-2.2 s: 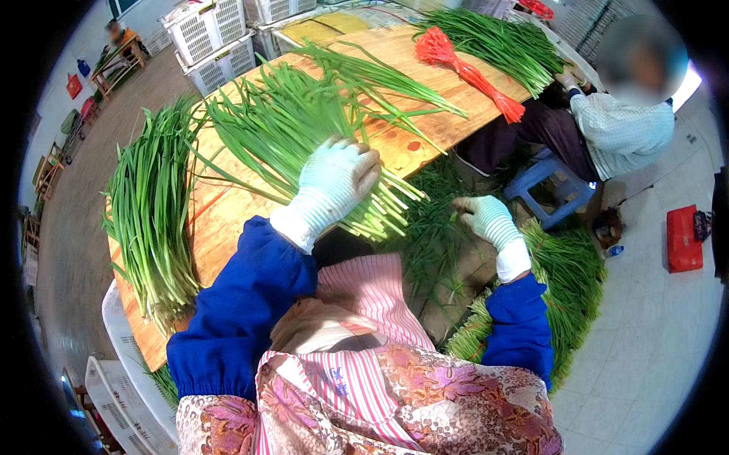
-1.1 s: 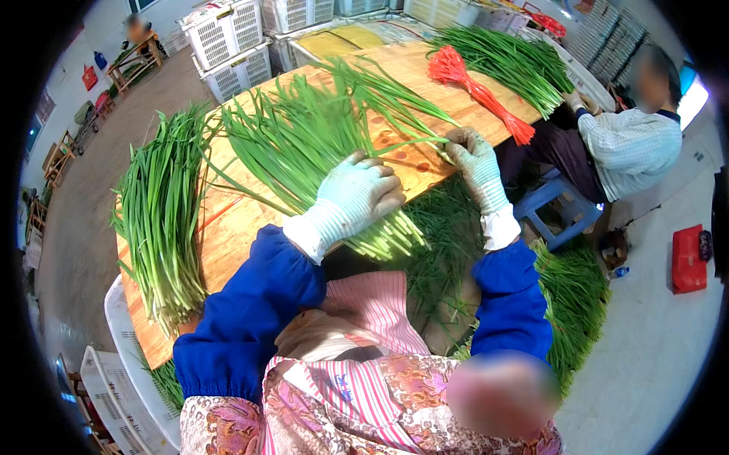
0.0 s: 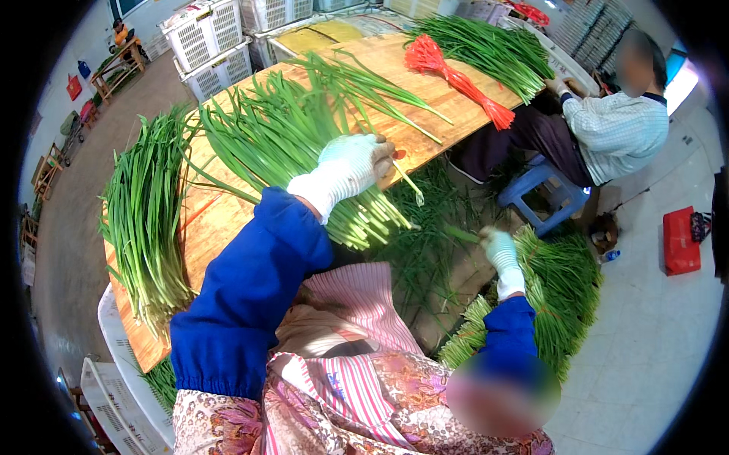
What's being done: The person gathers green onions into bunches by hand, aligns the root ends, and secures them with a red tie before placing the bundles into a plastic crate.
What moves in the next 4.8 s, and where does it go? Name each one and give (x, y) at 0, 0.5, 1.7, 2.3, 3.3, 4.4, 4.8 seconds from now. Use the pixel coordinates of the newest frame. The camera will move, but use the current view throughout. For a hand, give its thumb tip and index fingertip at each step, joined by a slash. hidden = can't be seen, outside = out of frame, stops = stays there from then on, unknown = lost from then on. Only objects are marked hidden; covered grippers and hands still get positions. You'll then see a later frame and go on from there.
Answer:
small bunch of green onions: (294, 155) (294, 155) (315, 170) (347, 210) (238, 66) (259, 142) (257, 149)
left hand: (387, 164)/(389, 153) (382, 167)/(389, 156) (321, 192)/(335, 182) (353, 249)/(353, 224) (255, 145)/(253, 105) (284, 149)/(303, 143) (264, 134)/(275, 132)
right hand: (485, 243)/(480, 235) (416, 210)/(420, 214) (342, 210)/(347, 171) (353, 244)/(345, 223) (231, 107)/(234, 83) (327, 193)/(336, 195) (387, 210)/(383, 208)

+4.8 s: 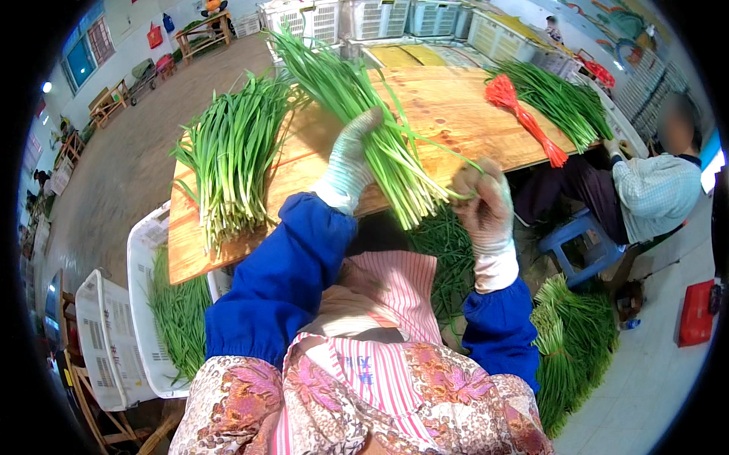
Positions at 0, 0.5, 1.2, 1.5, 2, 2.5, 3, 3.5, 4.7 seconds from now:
small bunch of green onions: (364, 123) (360, 112) (403, 98) (446, 96) (371, 70) (223, 125) hidden hidden hidden
left hand: (377, 111)/(384, 113) (372, 114)/(388, 108) (408, 163)/(415, 138) (395, 204)/(400, 206) (201, 209)/(220, 190) (241, 164)/(245, 122) (248, 191)/(258, 178) (241, 189)/(250, 184) (259, 195)/(258, 190)
right hand: (464, 187)/(462, 183) (487, 192)/(482, 174) (393, 51)/(380, 59) (446, 46)/(437, 53) outside/(344, 2) (220, 101)/(219, 107) (231, 97)/(240, 103) (265, 87)/(254, 90) (242, 118)/(243, 114)

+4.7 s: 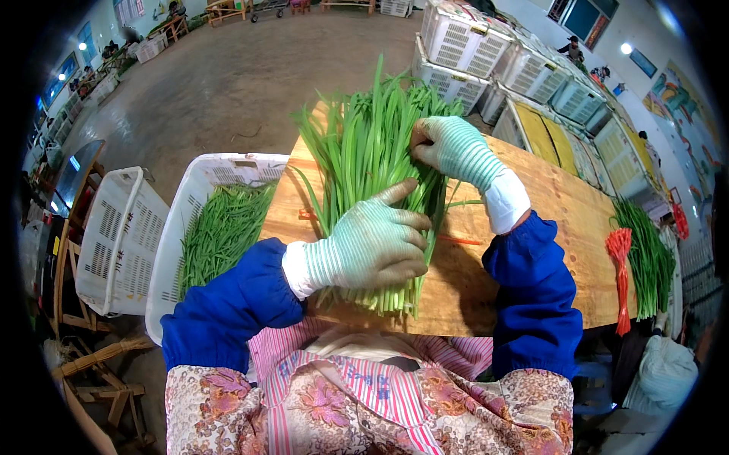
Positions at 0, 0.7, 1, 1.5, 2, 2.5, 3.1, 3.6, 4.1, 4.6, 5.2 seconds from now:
large bunch of green onions: (376, 182) (378, 194) (384, 185) (384, 181) (379, 188) (374, 188) (381, 195) (382, 204) (378, 188) (377, 189) (387, 199)
left hand: (416, 273)/(416, 265) (416, 273)/(420, 256) (425, 265)/(427, 254) (427, 260)/(427, 253) (430, 265)/(422, 250) (422, 270)/(422, 259) (409, 265)/(412, 253) (405, 256)/(408, 246) (402, 260)/(404, 252) (401, 262)/(404, 255) (323, 275)/(337, 259)
right hand: (418, 148)/(418, 141) (383, 175)/(380, 167) (482, 169)/(474, 170) (594, 309)/(596, 291) (385, 168)/(384, 157) (424, 119)/(420, 105) (468, 167)/(455, 154) (347, 387)/(304, 367) (325, 354)/(297, 312) (503, 196)/(441, 196) (319, 196)/(317, 192)

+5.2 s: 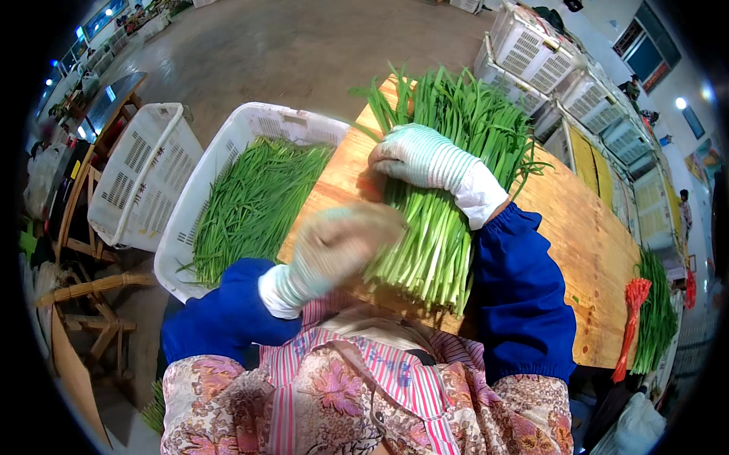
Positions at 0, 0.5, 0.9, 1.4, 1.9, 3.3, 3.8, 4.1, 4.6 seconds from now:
single red tie: (507, 249) (507, 249) (370, 179) (389, 175) (386, 184) (389, 195) (387, 186) (399, 188) (426, 195)
left hand: (382, 251)/(398, 237) (397, 225)/(403, 210) (365, 185)/(365, 164) (384, 173)/(391, 166) (384, 181)/(390, 167) (389, 202)/(396, 188) (394, 192)/(395, 188) (402, 196)/(401, 187) (427, 194)/(438, 177)
right hand: (382, 167)/(379, 163) (386, 169)/(388, 170) (391, 171)/(402, 170) (398, 161)/(396, 156) (403, 159)/(395, 153) (401, 174)/(407, 171) (401, 171)/(408, 170) (405, 172)/(409, 170) (409, 142)/(395, 130)

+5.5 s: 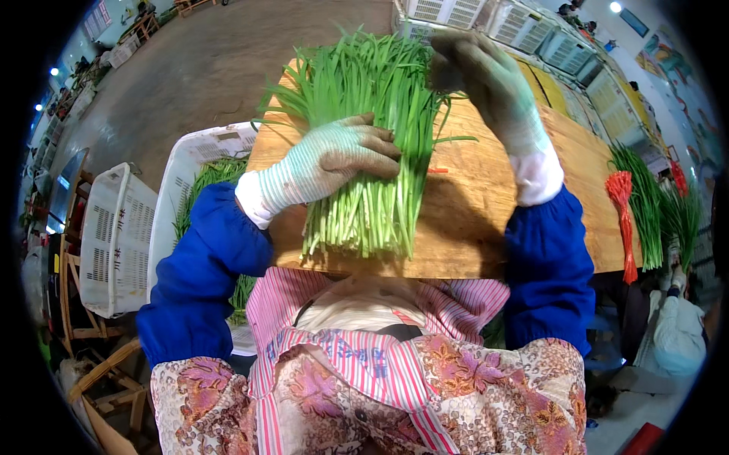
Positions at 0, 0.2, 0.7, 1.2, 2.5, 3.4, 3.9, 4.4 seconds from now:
large bunch of green onions: (367, 142) (368, 138) (365, 138) (362, 136) (368, 140) (395, 161) stops
single red tie: (436, 171) (438, 171) (430, 179) hidden (438, 163) (387, 173) (352, 181) (375, 151)
left hand: (369, 170)/(389, 169) (369, 167)/(386, 167) (353, 164)/(376, 163) (344, 166)/(363, 160) (299, 156)/(299, 130) (350, 184)/(380, 146) (360, 183)/(372, 132) (391, 162)/(413, 126)
right hand: (454, 55)/(430, 48) (469, 161)/(463, 153) (436, 179)/(439, 170) (421, 174)/(412, 154) (455, 152)/(449, 151) (424, 155)/(424, 155) (425, 164)/(423, 161) (415, 172)/(416, 158)

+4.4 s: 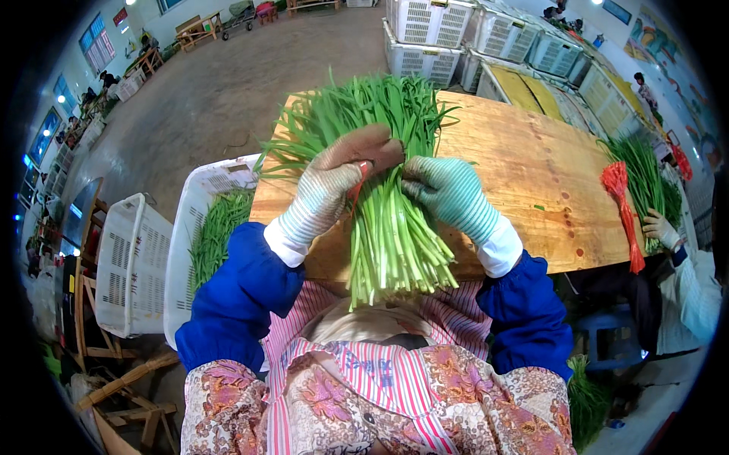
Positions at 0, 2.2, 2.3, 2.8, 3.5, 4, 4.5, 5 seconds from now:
large bunch of green onions: (385, 182) (370, 181) (372, 179) (379, 193) (378, 192) (370, 198) (373, 195) (375, 193)
single red tie: (363, 171) (329, 195) (343, 193) (442, 207) (446, 220) (375, 211) (442, 222) (433, 214)
left hand: (375, 178)/(393, 146) (315, 192)/(325, 161) (345, 196)/(363, 170) (376, 211)/(384, 181) (368, 214)/(395, 206) (375, 215)/(399, 196) (373, 212)/(394, 202) (376, 216)/(392, 201)
right hand: (402, 187)/(403, 174) (336, 257)/(334, 230) (336, 258)/(339, 231) (457, 192)/(460, 188) (452, 198)/(444, 173) (406, 247)/(394, 245) (463, 201)/(461, 182) (439, 213)/(440, 212)

